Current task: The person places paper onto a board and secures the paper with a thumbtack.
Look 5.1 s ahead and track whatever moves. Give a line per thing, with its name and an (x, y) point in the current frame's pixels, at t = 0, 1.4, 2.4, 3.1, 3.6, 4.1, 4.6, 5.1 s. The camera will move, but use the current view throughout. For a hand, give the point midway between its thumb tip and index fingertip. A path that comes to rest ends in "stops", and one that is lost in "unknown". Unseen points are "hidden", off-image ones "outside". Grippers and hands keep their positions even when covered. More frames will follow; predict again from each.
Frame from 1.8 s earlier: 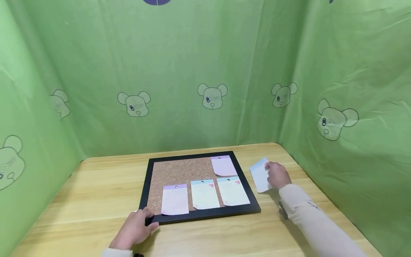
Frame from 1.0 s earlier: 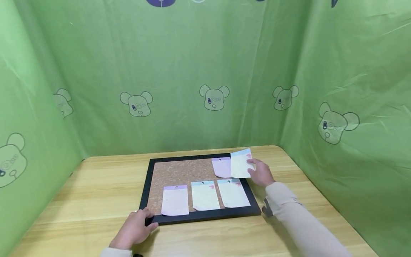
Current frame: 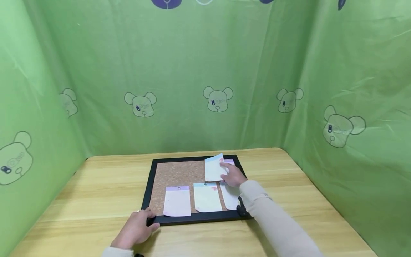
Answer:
white note paper with blue header: (215, 168) (205, 170) stops
small metal thumbtack: (138, 211) (138, 211) (138, 211) (138, 211) (138, 211) (131, 213) (124, 216) (132, 211)
left hand: (169, 218) (169, 219) (168, 219) (158, 209) (154, 209) (150, 211) (141, 220) (146, 211)
right hand: (231, 169) (221, 172) (220, 176) stops

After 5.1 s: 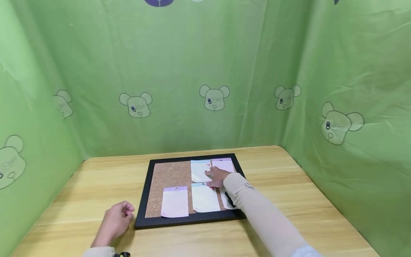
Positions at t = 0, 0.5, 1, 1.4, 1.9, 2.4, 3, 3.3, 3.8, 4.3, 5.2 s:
small metal thumbtack: (129, 213) (147, 202) (168, 178) (183, 170) (194, 164) hidden hidden hidden hidden hidden hidden
left hand: (144, 212) (158, 201) (179, 180) (194, 172) (205, 165) (208, 163) (209, 162) (211, 162) (211, 163) (212, 162) (207, 159)

